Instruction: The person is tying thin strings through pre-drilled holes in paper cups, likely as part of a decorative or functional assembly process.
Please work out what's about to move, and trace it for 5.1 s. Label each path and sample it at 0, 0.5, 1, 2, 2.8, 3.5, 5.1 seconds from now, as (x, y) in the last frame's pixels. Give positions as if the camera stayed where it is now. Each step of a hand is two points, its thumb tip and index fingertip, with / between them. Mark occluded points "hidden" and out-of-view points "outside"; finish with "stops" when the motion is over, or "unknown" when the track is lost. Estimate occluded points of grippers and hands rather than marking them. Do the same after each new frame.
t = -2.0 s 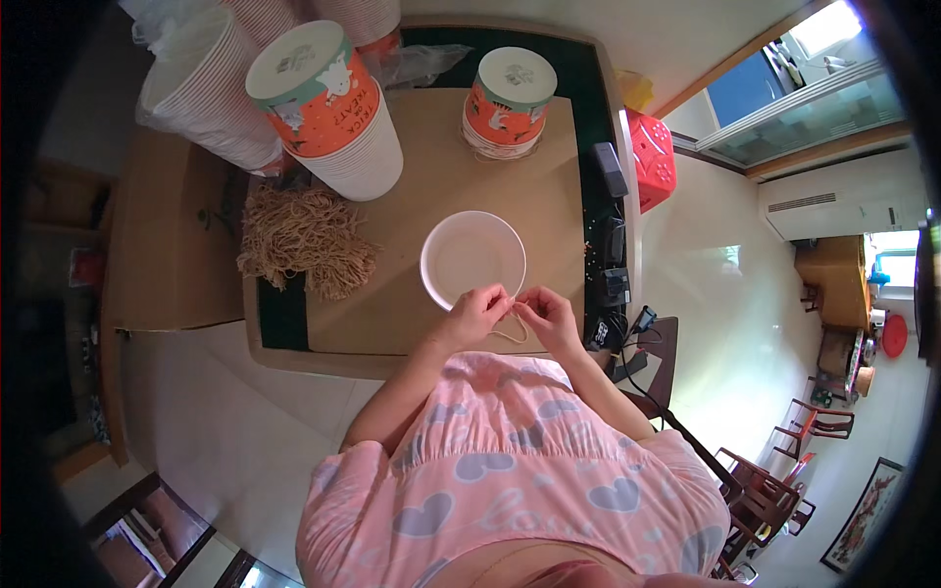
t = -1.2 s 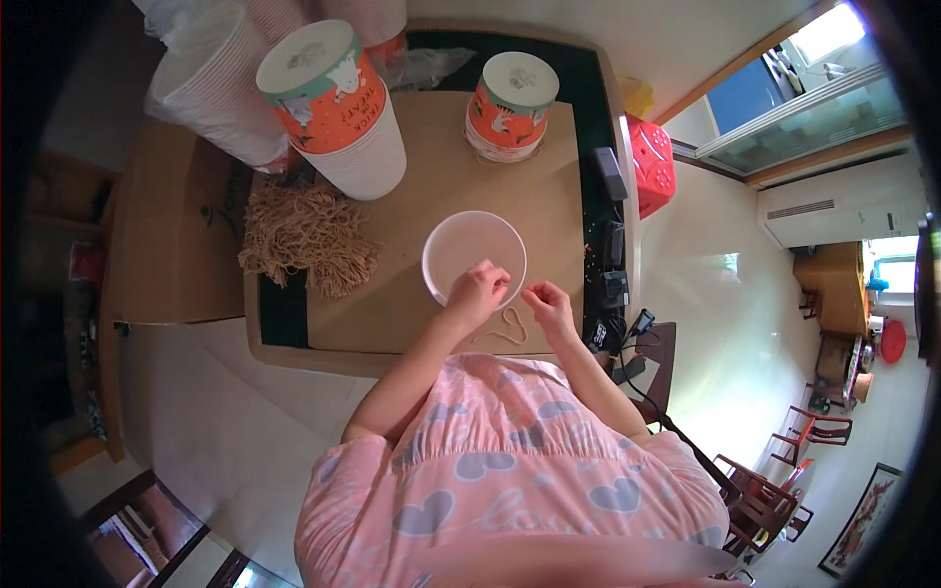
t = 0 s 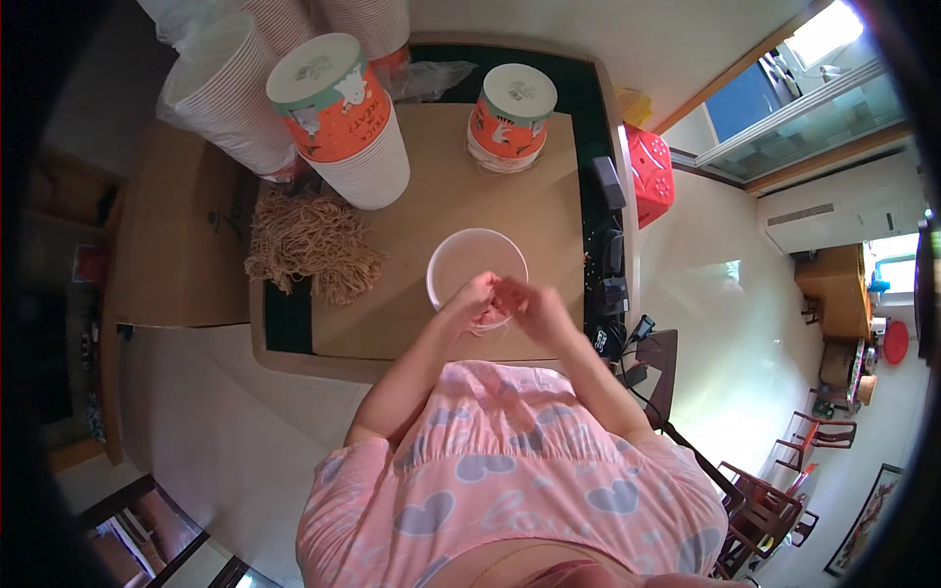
left hand: (500, 289)/(505, 293) (504, 285)/(498, 287) (505, 309)/(499, 308) (512, 294)/(515, 298) stops
right hand: (499, 303)/(497, 294) (509, 295)/(509, 289) (514, 290)/(514, 289) (521, 300)/(524, 297) (528, 305)/(519, 289) (521, 297)/(521, 295) (522, 301)/(522, 295)

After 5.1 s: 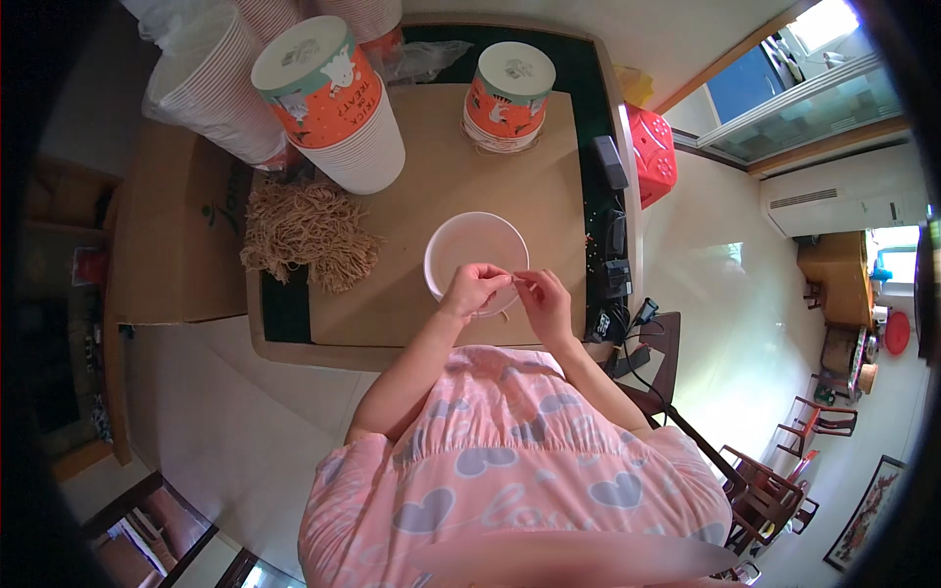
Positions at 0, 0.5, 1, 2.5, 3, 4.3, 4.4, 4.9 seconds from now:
left hand: (509, 276)/(510, 279) (503, 275)/(508, 278) (507, 288)/(506, 290) (500, 284)/(498, 283) (498, 284)/(496, 283) (500, 287)/(496, 286) (498, 283)/(497, 284) (496, 296)/(493, 296)

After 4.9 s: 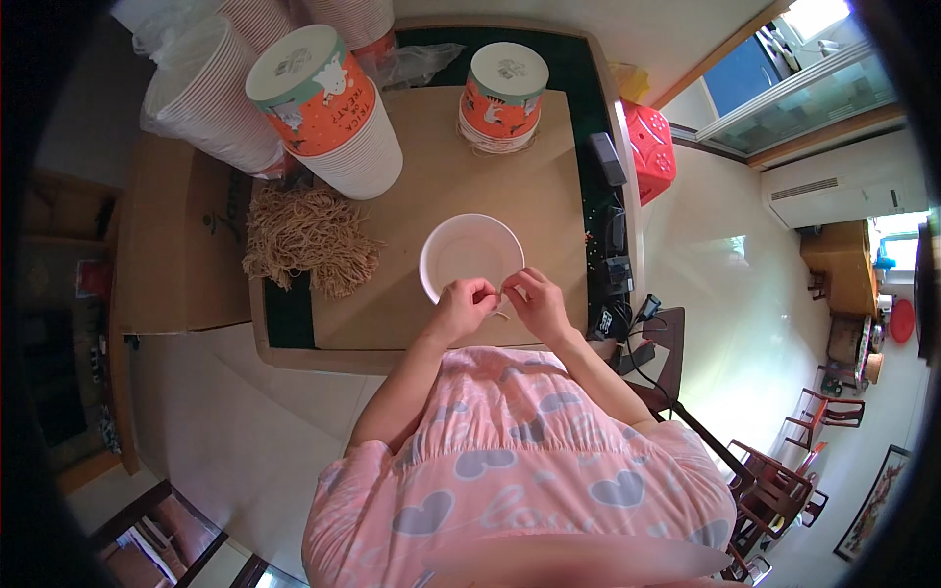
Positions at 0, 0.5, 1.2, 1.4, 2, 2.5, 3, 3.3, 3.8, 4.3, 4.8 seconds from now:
white and orange paper cup: (472, 263) (471, 263) (472, 262) (471, 263) (466, 261) (466, 260) (459, 273) (457, 276) (453, 270) stops
thin tan string: (500, 312) (493, 312) (491, 310) (492, 306) (509, 306) (517, 311) (499, 307) (489, 313) (489, 307) (500, 308) (484, 283)
left hand: (496, 297)/(493, 297) (493, 296)/(490, 296) (499, 298)/(496, 302) (497, 297)/(493, 301) (506, 314)/(506, 318) (512, 333)/(510, 332) (515, 338)/(515, 338) (468, 290)/(471, 291) (472, 287)/(477, 289) (514, 332)/(518, 334) (493, 308)/(494, 307)
right hand: (508, 291)/(508, 288) (505, 293)/(504, 287) (504, 292)/(504, 288) (507, 291)/(506, 286) (514, 302)/(513, 297) (524, 290)/(521, 279) (515, 298)/(510, 289) (512, 305)/(506, 300) (490, 321)/(490, 312) (496, 317)/(497, 308) (502, 266)/(507, 247)

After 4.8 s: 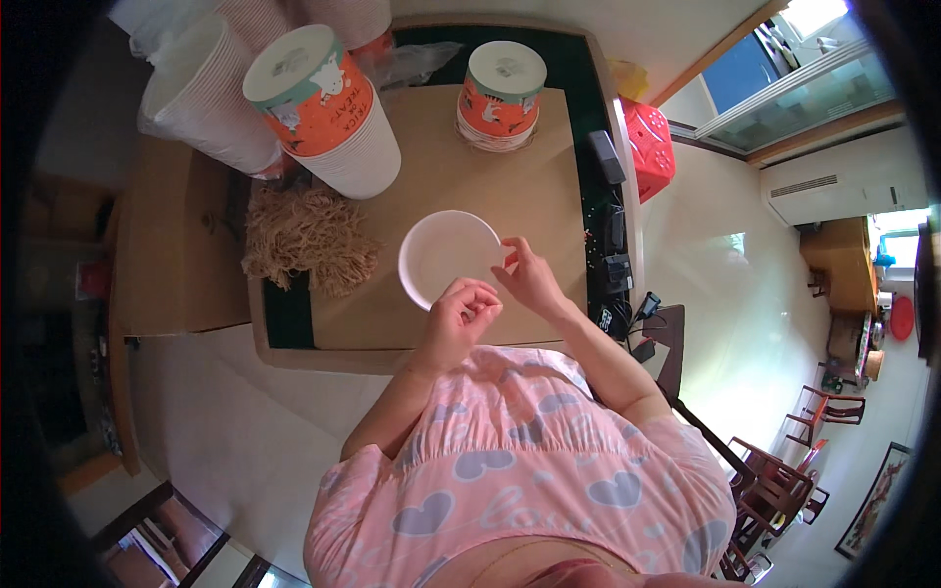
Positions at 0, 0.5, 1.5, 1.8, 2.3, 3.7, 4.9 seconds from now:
white and orange paper cup: (451, 262) (479, 247) (473, 238) (468, 245) (469, 248) (467, 248) (457, 249)
thin tan string: (483, 282) (466, 256) (479, 296) (496, 285) (467, 301) (510, 296) (421, 258)
left hand: (493, 307)/(493, 305) (452, 303)/(461, 287) (448, 283)/(453, 271) (469, 295)/(469, 295) (477, 335)/(478, 321) (504, 293)/(502, 285) (480, 272)/(481, 262)
right hand: (501, 265)/(506, 246) (453, 209)/(447, 202) (494, 319)/(487, 319) (538, 271)/(528, 262) (539, 292)/(535, 249) (514, 301)/(517, 301) (495, 295)/(496, 289)

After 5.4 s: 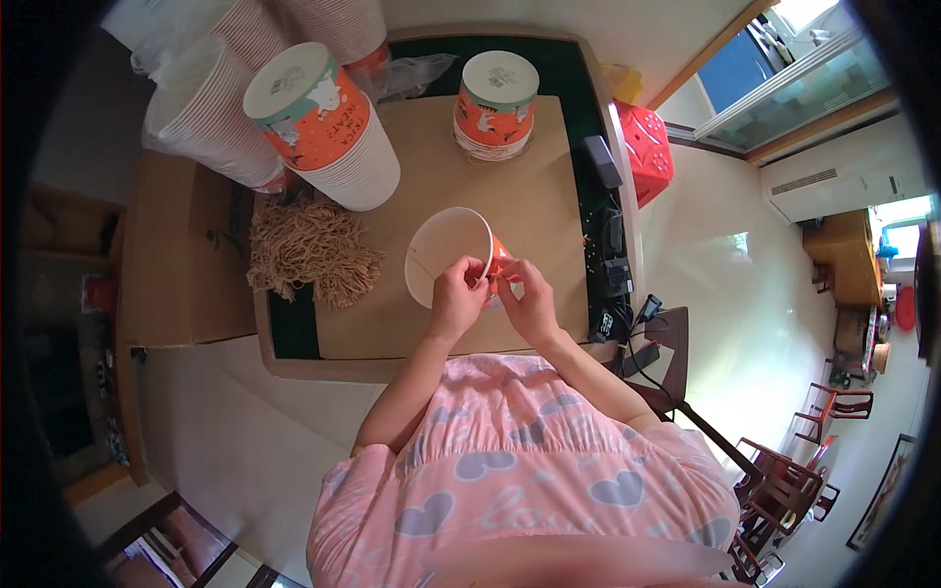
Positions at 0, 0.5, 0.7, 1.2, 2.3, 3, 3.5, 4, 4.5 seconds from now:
white and orange paper cup: (457, 259) (457, 261) (457, 264) (454, 276) stops
thin tan string: (423, 268) (423, 269) (424, 275) (437, 295) (437, 289) (438, 291) (428, 286) stops
left hand: (486, 278)/(484, 270) (489, 283)/(488, 272) (495, 286)/(493, 275) (493, 288)/(491, 286) (504, 297)/(503, 295) (502, 297)/(498, 296) (493, 279)/(497, 285) stops

